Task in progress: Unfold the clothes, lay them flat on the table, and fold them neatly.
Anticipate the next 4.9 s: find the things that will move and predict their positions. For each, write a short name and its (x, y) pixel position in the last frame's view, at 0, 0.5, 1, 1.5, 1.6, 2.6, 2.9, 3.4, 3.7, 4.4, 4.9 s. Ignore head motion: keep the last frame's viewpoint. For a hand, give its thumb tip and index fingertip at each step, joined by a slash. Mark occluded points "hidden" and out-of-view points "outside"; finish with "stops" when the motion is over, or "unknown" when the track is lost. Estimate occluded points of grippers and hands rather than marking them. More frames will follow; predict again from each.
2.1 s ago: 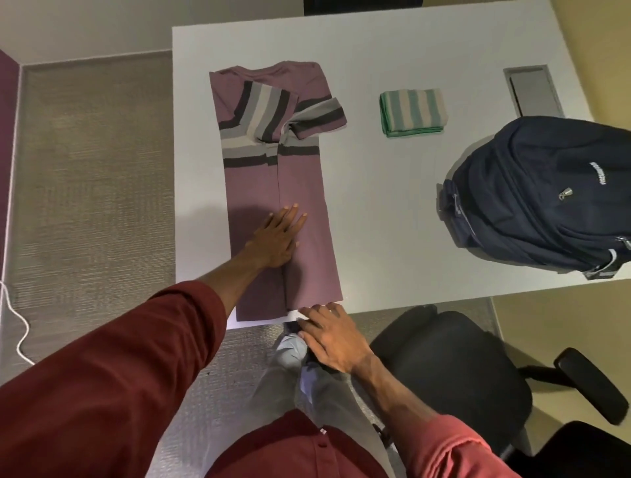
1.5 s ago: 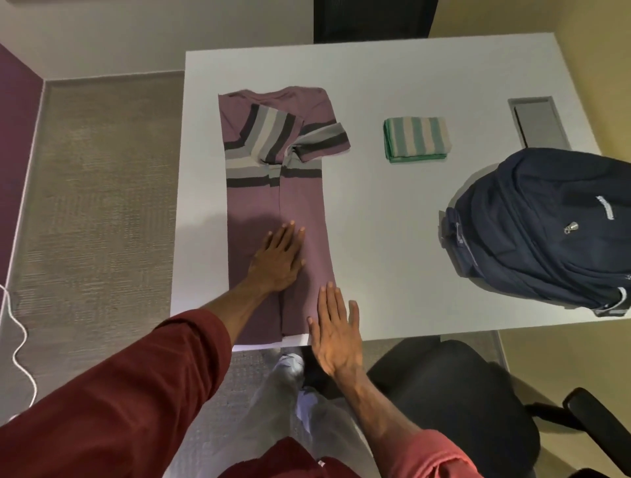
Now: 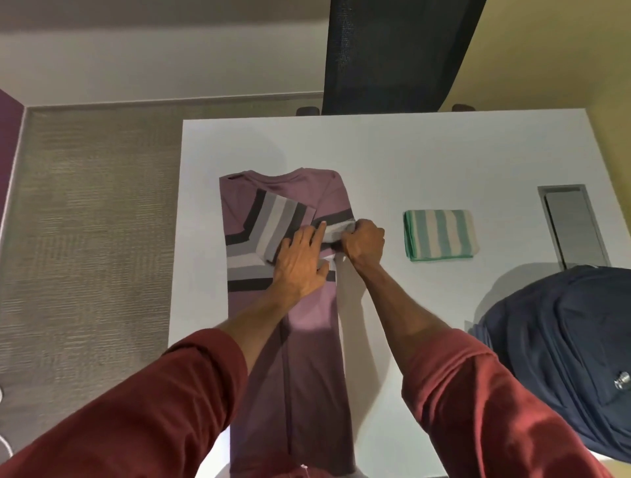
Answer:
purple striped t-shirt: (286, 306) (285, 302) (283, 305) (282, 306) (281, 305) (282, 305) (282, 303) (281, 306) (280, 326) (280, 328) (280, 347)
left hand: (327, 260)/(319, 222) (305, 212)/(299, 198) (255, 199)/(261, 206) (228, 216)/(225, 202) (234, 222)/(232, 207) (257, 235)/(252, 224) (253, 232)/(252, 223) (256, 246)/(255, 217) (257, 281)/(254, 252) (270, 437)/(266, 401) outside/(269, 453)
right hand: (352, 232)/(353, 235) (298, 186)/(299, 193) (307, 232)/(313, 211) (277, 285)/(278, 246) (275, 293)/(266, 257) (272, 265)/(275, 244) (262, 287)/(259, 273) (293, 268)/(303, 242) (304, 328)/(310, 298) (312, 446)/(313, 407) outside/(310, 449)

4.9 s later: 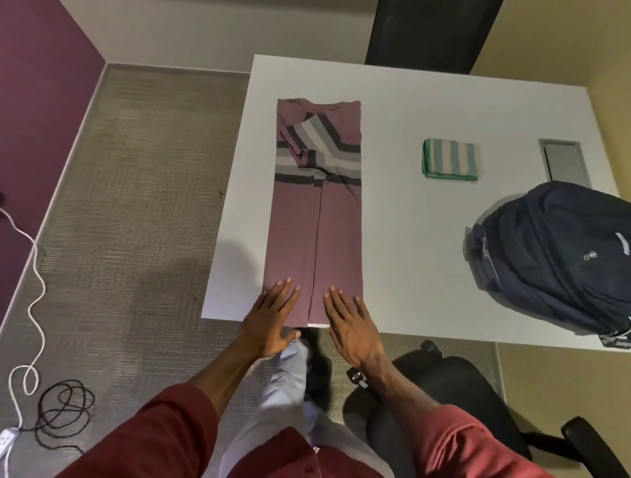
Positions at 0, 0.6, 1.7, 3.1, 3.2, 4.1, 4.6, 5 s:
purple striped t-shirt: (317, 207) (316, 209) (318, 204) (318, 155) (317, 153) (321, 151) (320, 148) (317, 138)
left hand: (298, 334)/(296, 288) (280, 327)/(296, 292) (284, 298)/(293, 287) (292, 137)/(296, 138) (292, 131)/(296, 131) (297, 105)/(299, 109) (294, 99)/(295, 96) (303, 115)/(303, 99)
right hand: (330, 326)/(329, 295) (333, 323)/(328, 306) (337, 298)/(334, 285) (354, 167)/(347, 138) (353, 156)/(346, 126) (350, 108)/(344, 107) (350, 103)/(346, 100) (337, 123)/(340, 104)

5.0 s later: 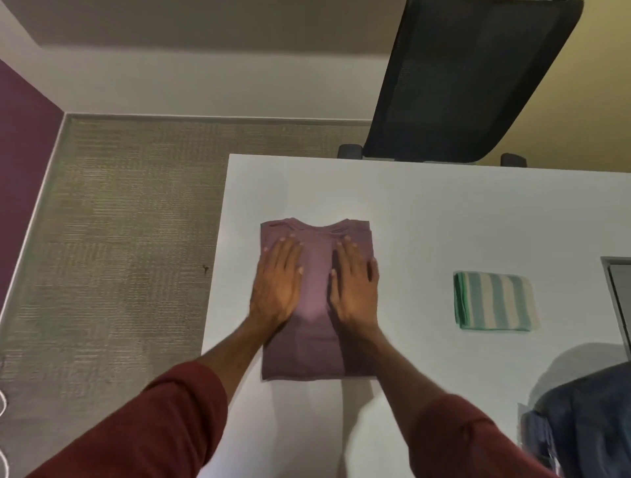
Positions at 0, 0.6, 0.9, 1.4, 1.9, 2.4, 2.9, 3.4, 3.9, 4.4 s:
purple striped t-shirt: (317, 299) (322, 317) (326, 342) (326, 366) (326, 373) (325, 370) (325, 366) (325, 350) (329, 321) (326, 311)
left hand: (295, 266)/(294, 243) (311, 314)/(303, 286) (314, 340)/(307, 313) (313, 392)/(306, 357) (318, 467)/(318, 409) (302, 448)/(317, 411) (285, 425)/(305, 402) (285, 351)/(285, 336) (291, 295)/(286, 287) (283, 280)/(278, 284)
right hand: (342, 272)/(345, 246) (334, 318)/(345, 290) (338, 344)/(349, 315) (338, 382)/(347, 350) (328, 423)/(338, 382) (339, 450)/(329, 404) (355, 443)/(349, 406) (369, 349)/(373, 352) (379, 305)/(372, 288) (376, 289)/(376, 281)

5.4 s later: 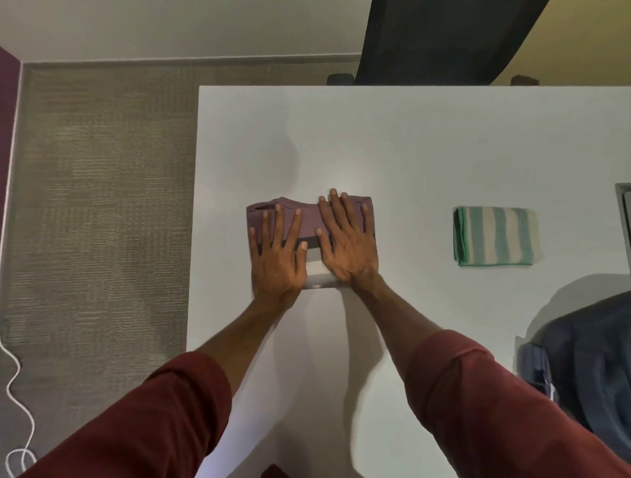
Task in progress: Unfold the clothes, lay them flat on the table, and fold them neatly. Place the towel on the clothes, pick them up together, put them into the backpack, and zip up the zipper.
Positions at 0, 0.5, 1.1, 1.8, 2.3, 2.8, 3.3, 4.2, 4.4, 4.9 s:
purple striped t-shirt: (311, 242) (331, 243) (354, 227) (364, 228) (352, 231) stops
green striped towel: (496, 236) (496, 236) (496, 236) (496, 236) (491, 237) (485, 241) (450, 227) (356, 225) stops
left hand: (302, 244)/(291, 214) (322, 243)/(313, 213) (346, 229)/(340, 199) (356, 227)/(352, 196) (468, 236)/(472, 205) (470, 239)/(455, 220) (443, 220)/(435, 204) (333, 211)/(325, 186) (369, 235)/(355, 201) (358, 241)/(350, 203)
right hand: (324, 229)/(329, 198) (349, 228)/(356, 200) (376, 212)/(381, 186) (402, 216)/(410, 188) (516, 239)/(528, 213) (497, 249)/(528, 222) (481, 233)/(510, 209) (367, 226)/(377, 201) (363, 227)/(375, 200) (357, 232)/(373, 203)

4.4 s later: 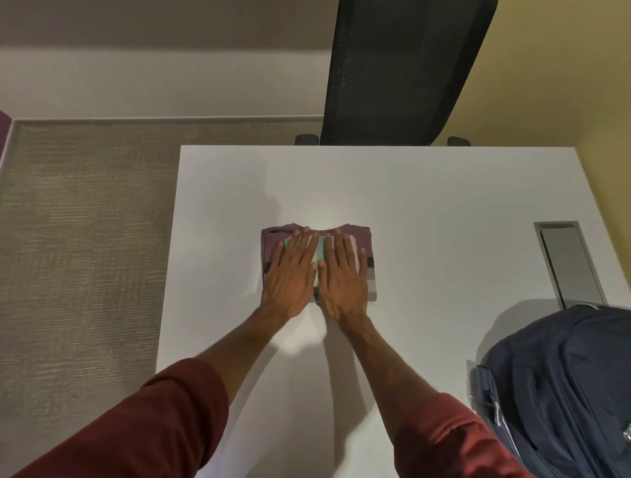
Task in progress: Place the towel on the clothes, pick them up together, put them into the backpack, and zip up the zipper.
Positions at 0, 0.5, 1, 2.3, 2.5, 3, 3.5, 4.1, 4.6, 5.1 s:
navy backpack: (564, 394) (564, 394) (564, 394) (501, 344) (502, 345) (506, 351) (467, 353) (417, 323) (416, 320) (402, 311)
left hand: (326, 270)/(315, 240) (320, 276)/(311, 243) (352, 302)/(355, 270) (586, 365)/(576, 324) (576, 355)/(528, 312) (545, 360)/(527, 353) (469, 387)/(455, 379) (398, 385)/(395, 362) (443, 404)/(455, 366) outside/(524, 446)
right hand: (323, 264)/(333, 239) (319, 268)/(332, 242) (382, 299)/(399, 270) outside outside outside outside (516, 437)/(548, 423) (575, 472)/(567, 461) (560, 469)/(559, 453)

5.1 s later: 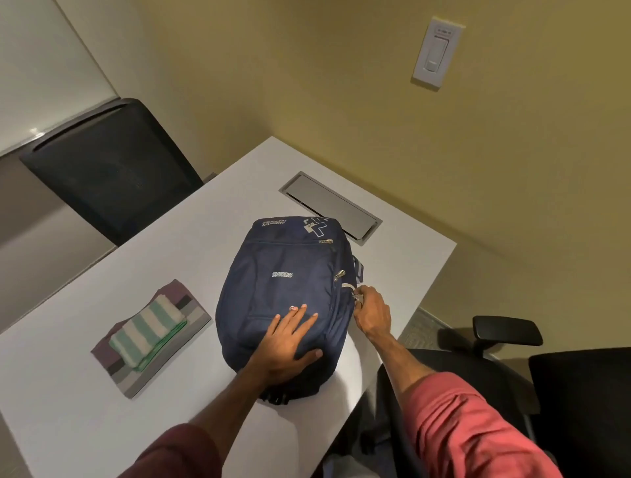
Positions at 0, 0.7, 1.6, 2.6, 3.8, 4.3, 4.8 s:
left hand: (319, 348)/(314, 313) (311, 346)/(315, 320) (288, 354)/(292, 326) (283, 382)/(270, 381) (224, 378)/(219, 376) (228, 374)/(226, 370) (211, 352)/(206, 349)
right hand: (360, 304)/(356, 297) (366, 307)/(362, 311) (333, 356)/(333, 362) (297, 359)/(298, 357) (289, 350)/(290, 346) (248, 366)/(250, 356) (248, 358)/(251, 353)

